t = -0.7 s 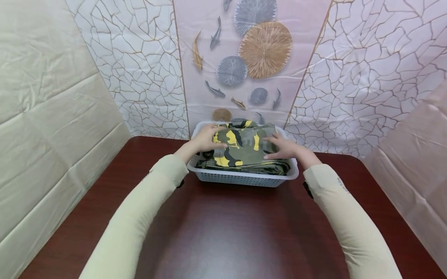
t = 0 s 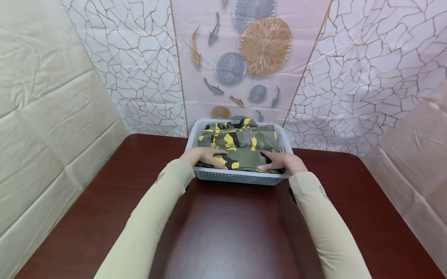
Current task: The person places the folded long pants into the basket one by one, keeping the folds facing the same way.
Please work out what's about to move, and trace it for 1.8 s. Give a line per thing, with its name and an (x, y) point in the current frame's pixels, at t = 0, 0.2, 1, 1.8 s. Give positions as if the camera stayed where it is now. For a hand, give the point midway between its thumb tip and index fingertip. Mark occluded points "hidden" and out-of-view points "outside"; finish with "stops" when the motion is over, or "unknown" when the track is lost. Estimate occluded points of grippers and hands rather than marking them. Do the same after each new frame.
left hand: (232, 159) (232, 160) (248, 157) (247, 156)

